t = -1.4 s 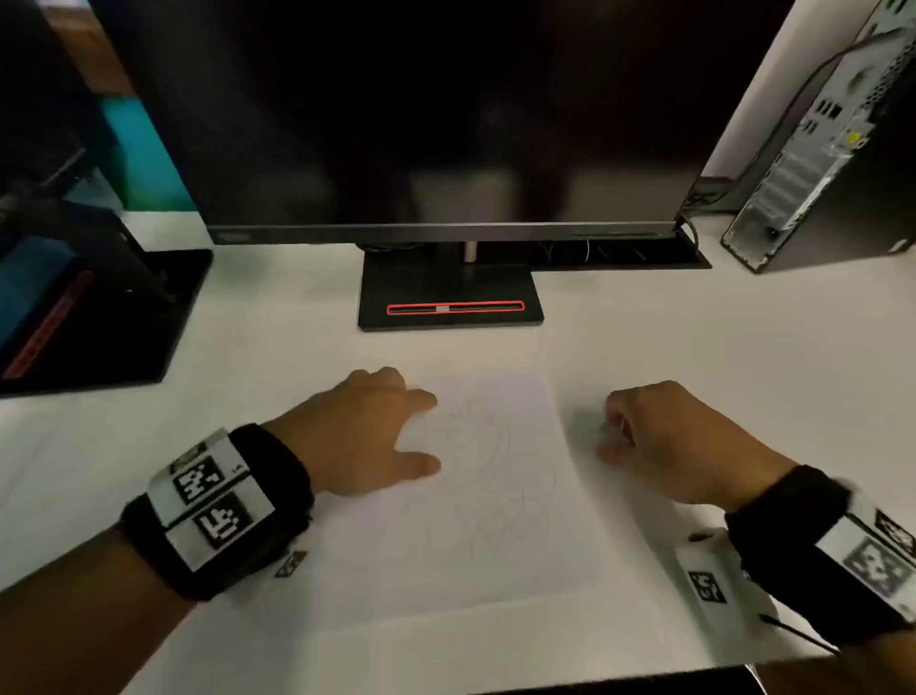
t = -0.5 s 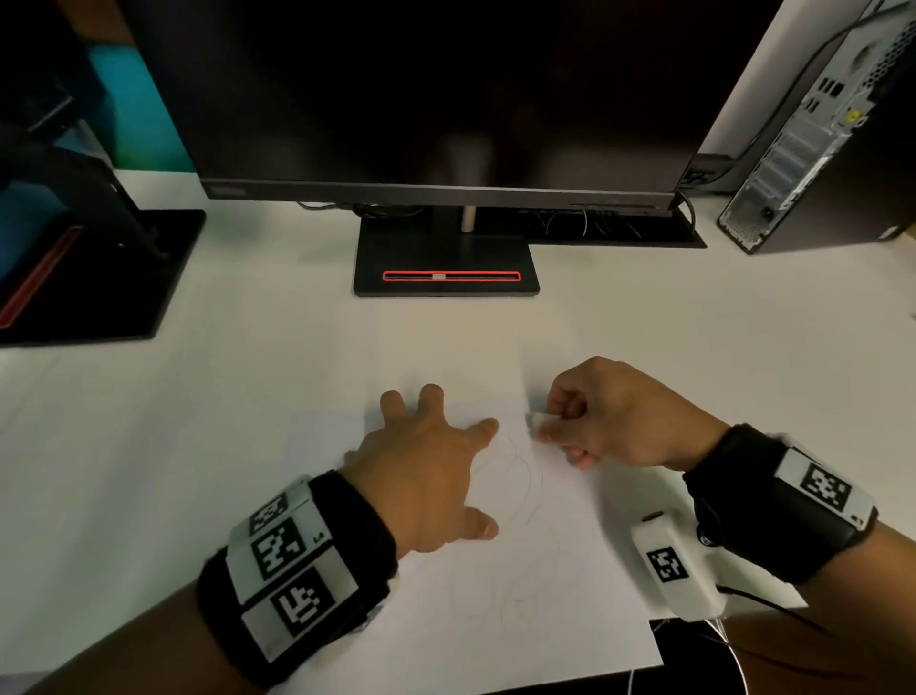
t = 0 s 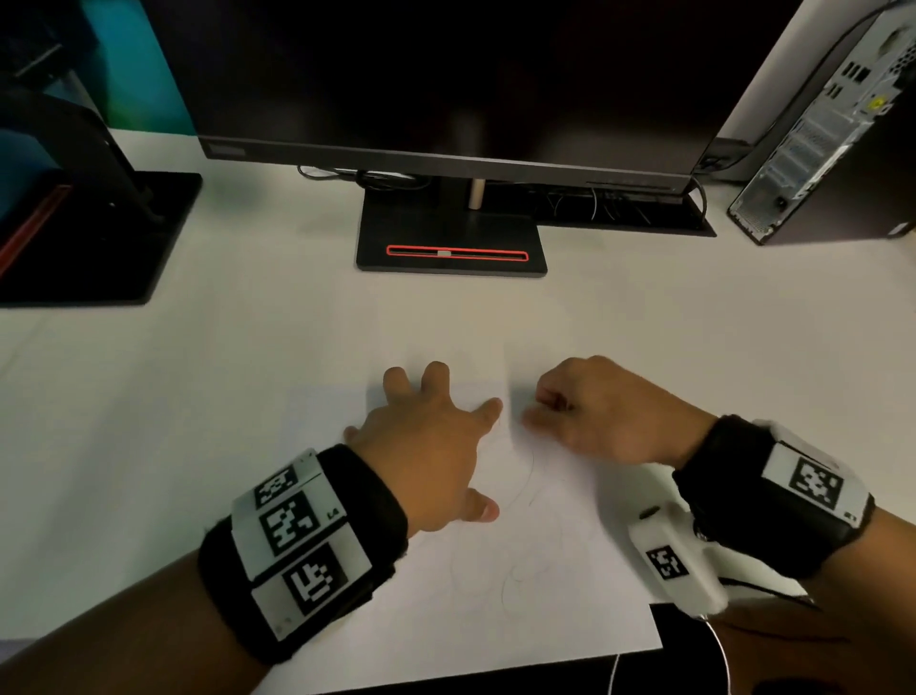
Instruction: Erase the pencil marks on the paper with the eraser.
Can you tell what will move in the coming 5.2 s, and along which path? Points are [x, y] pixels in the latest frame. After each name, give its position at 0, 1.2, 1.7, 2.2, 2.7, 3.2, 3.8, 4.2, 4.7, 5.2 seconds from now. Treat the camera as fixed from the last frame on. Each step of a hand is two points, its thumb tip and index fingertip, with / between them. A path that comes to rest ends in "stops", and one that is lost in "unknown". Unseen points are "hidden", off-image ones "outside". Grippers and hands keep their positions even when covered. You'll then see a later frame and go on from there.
left hand: [495, 508]/[495, 402] [500, 517]/[498, 397] [498, 532]/[496, 398] [496, 531]/[495, 397] [495, 532]/[495, 399] [497, 529]/[494, 397] [494, 528]/[493, 398] [494, 525]/[491, 397] [500, 527]/[514, 411] [499, 525]/[513, 410]
right hand: [528, 409]/[572, 425] [517, 428]/[566, 446] [531, 408]/[581, 426] [536, 423]/[589, 436] [520, 434]/[572, 449] [532, 413]/[582, 430] [533, 431]/[586, 446] [526, 450]/[581, 461] [535, 443]/[586, 459] [547, 433]/[601, 449]

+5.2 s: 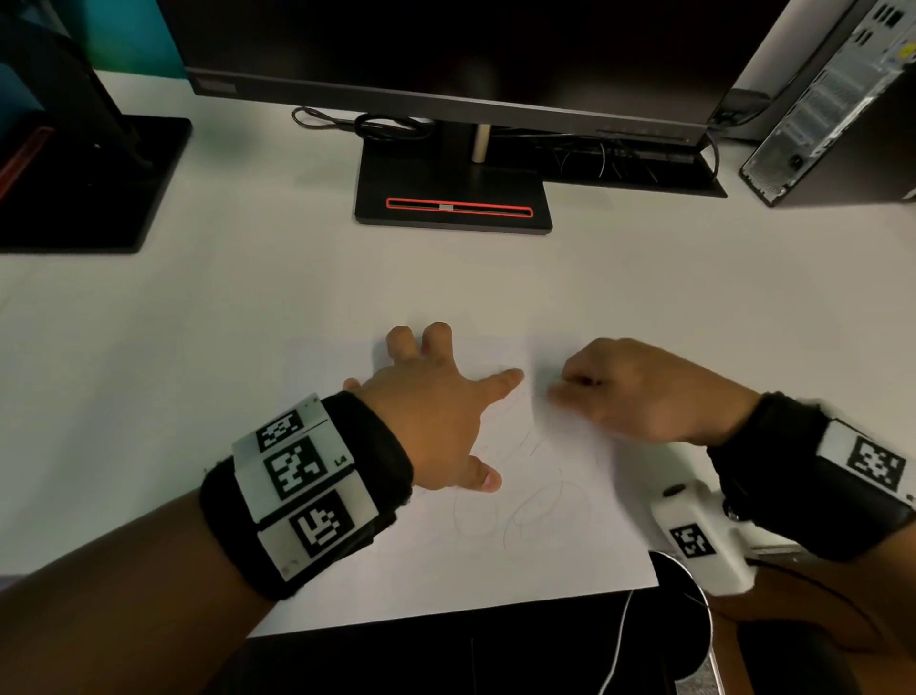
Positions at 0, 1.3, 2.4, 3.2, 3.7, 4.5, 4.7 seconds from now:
small white eraser: hidden [557, 380] [538, 401] [539, 417] [558, 394] [555, 419] [559, 418]
left hand: [499, 477]/[515, 366] [500, 500]/[511, 370] [499, 497]/[510, 371] [499, 497]/[513, 371] [501, 499]/[512, 368] [507, 489]/[529, 381] [507, 526]/[528, 386]
right hand: [548, 388]/[603, 402] [561, 390]/[552, 383] [542, 403]/[547, 411] [541, 419]/[559, 427] [562, 396]/[581, 402] [556, 422]/[570, 429] [563, 421]/[584, 427]

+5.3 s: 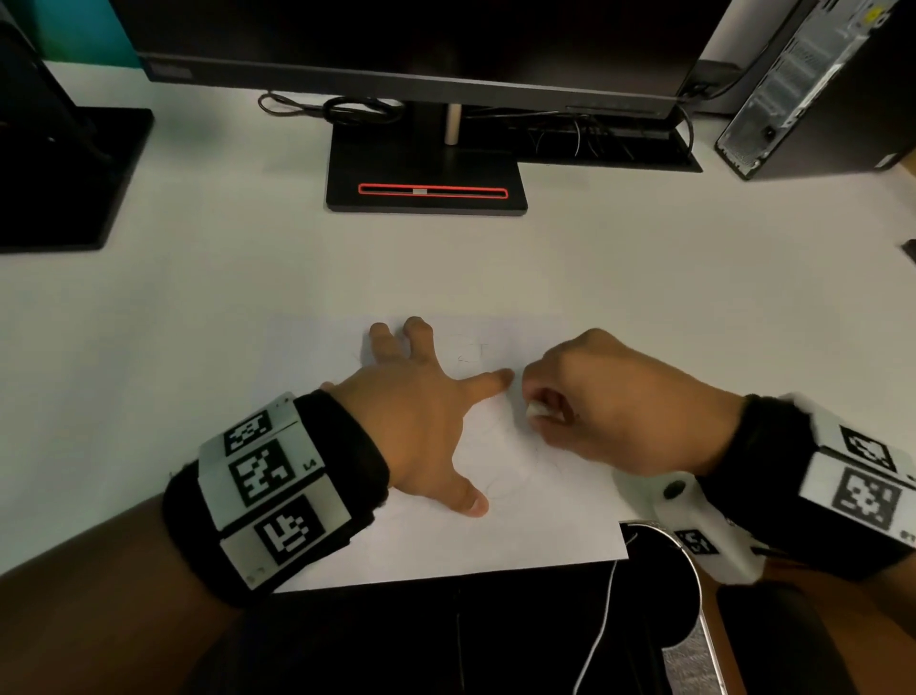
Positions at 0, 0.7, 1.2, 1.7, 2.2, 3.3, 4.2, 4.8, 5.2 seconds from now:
white paper sheet with pencil marks: [421, 440] [421, 440] [421, 440] [421, 440] [422, 425] [426, 415] stops
small white eraser: [537, 410] [547, 405] [548, 419] [568, 395] [567, 387] [571, 409] [562, 399] [571, 382] [563, 380]
left hand: [488, 512]/[508, 367] [488, 507]/[506, 365] [488, 508]/[506, 363] [490, 506]/[503, 362] [499, 502]/[501, 351] stops
right hand: [542, 412]/[564, 419] [554, 405]/[582, 409] [551, 424]/[577, 427] [570, 400]/[592, 405] [567, 390]/[586, 400] [564, 410]/[593, 420] [557, 399]/[583, 409] [565, 386]/[597, 393] [557, 381]/[588, 389]

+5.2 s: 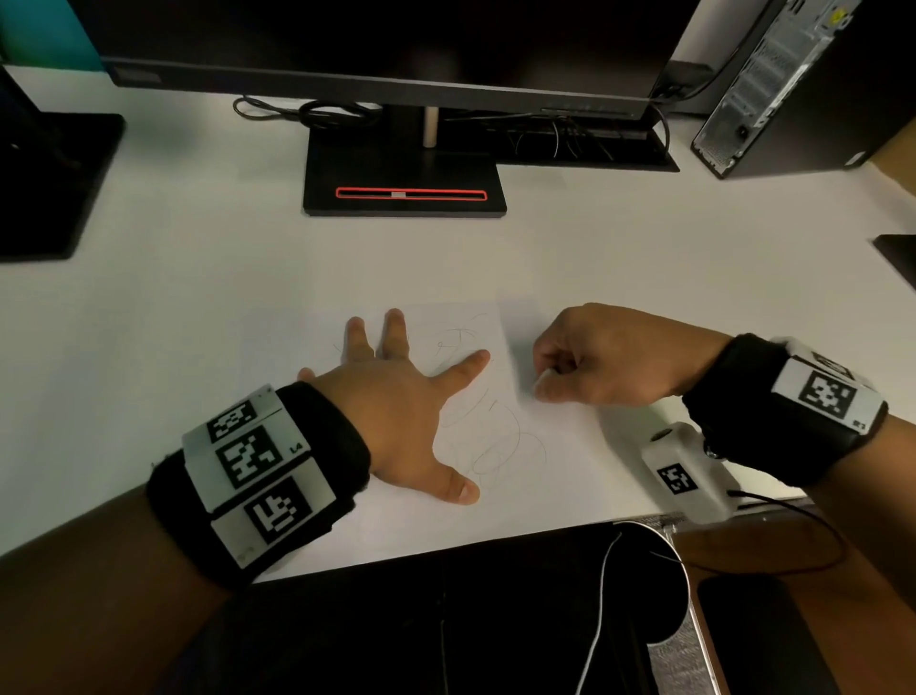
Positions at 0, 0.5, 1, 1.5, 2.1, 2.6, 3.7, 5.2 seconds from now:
small white eraser: [542, 381] [551, 428] [553, 413] [545, 459] [537, 467] [547, 416] [528, 459] hidden
right hand: [537, 383]/[567, 390] [543, 430]/[577, 438] [546, 412]/[577, 423] [536, 465]/[568, 469] [531, 470]/[557, 477] [539, 416]/[569, 426] [520, 463]/[546, 469] [511, 412]/[548, 415]

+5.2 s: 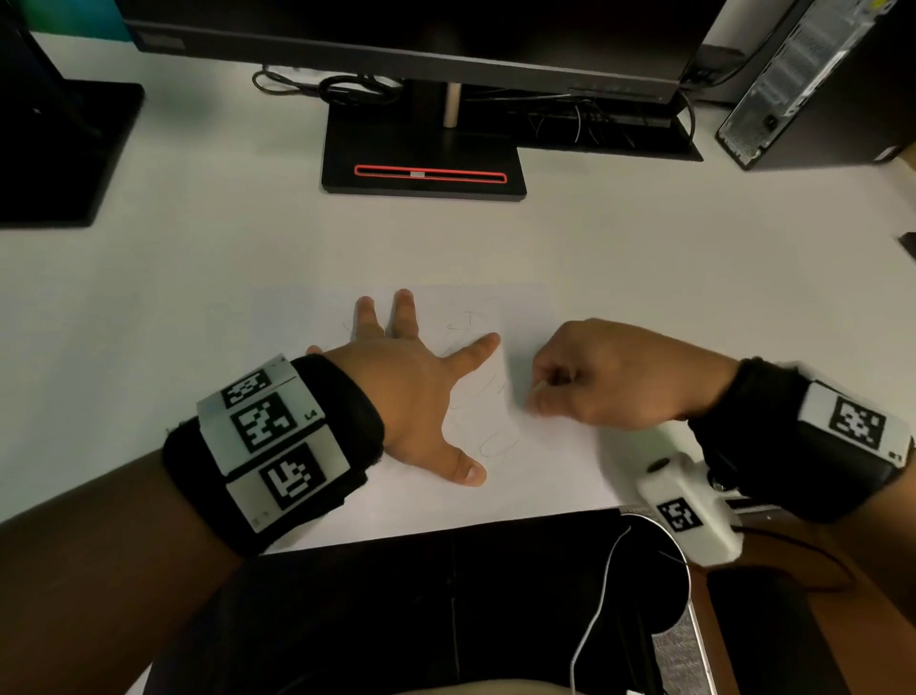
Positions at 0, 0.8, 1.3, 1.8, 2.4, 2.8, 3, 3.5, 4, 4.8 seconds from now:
right hand: [527, 395]/[563, 400] [516, 429]/[569, 437] [521, 430]/[566, 438] [544, 434]/[585, 446] [533, 448]/[575, 466] [507, 460]/[547, 480] [514, 433]/[549, 455] [517, 414]/[560, 437] [521, 403]/[560, 427] [525, 374]/[567, 395]

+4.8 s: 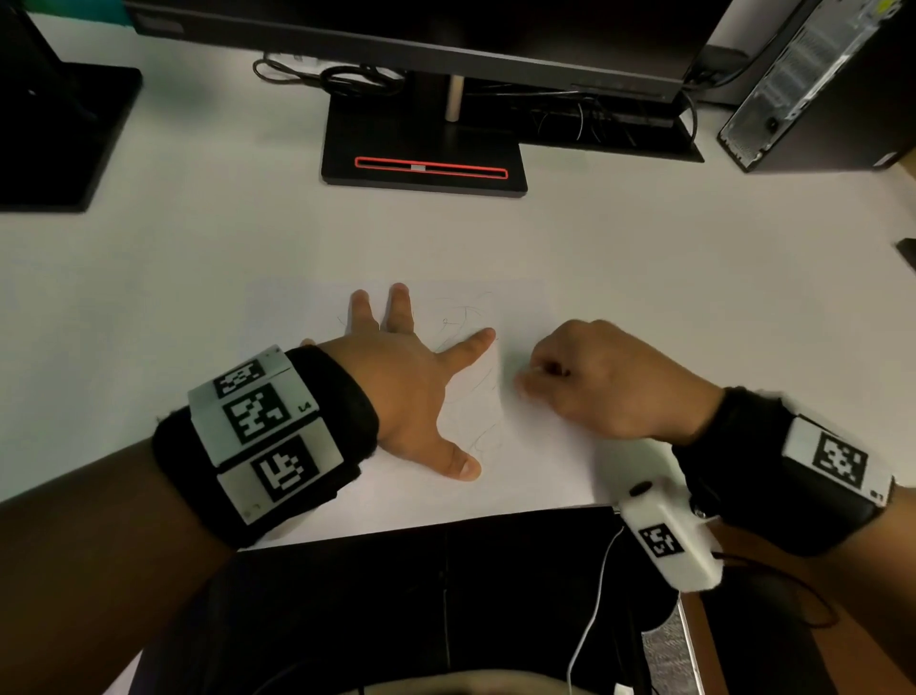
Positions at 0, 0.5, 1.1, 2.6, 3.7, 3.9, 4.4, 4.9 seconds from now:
left hand: [479, 469]/[485, 323] [480, 470]/[485, 324] [479, 471]/[485, 324] [476, 471]/[485, 325] [474, 472]/[468, 318] [474, 472]/[466, 314] [452, 486]/[467, 321] [456, 482]/[468, 325]
right hand: [522, 370]/[563, 393] [502, 398]/[542, 421] [500, 394]/[549, 412] [484, 374]/[536, 396] [471, 369]/[523, 392] [493, 339]/[547, 365] [495, 393]/[544, 413] [490, 424]/[543, 438]

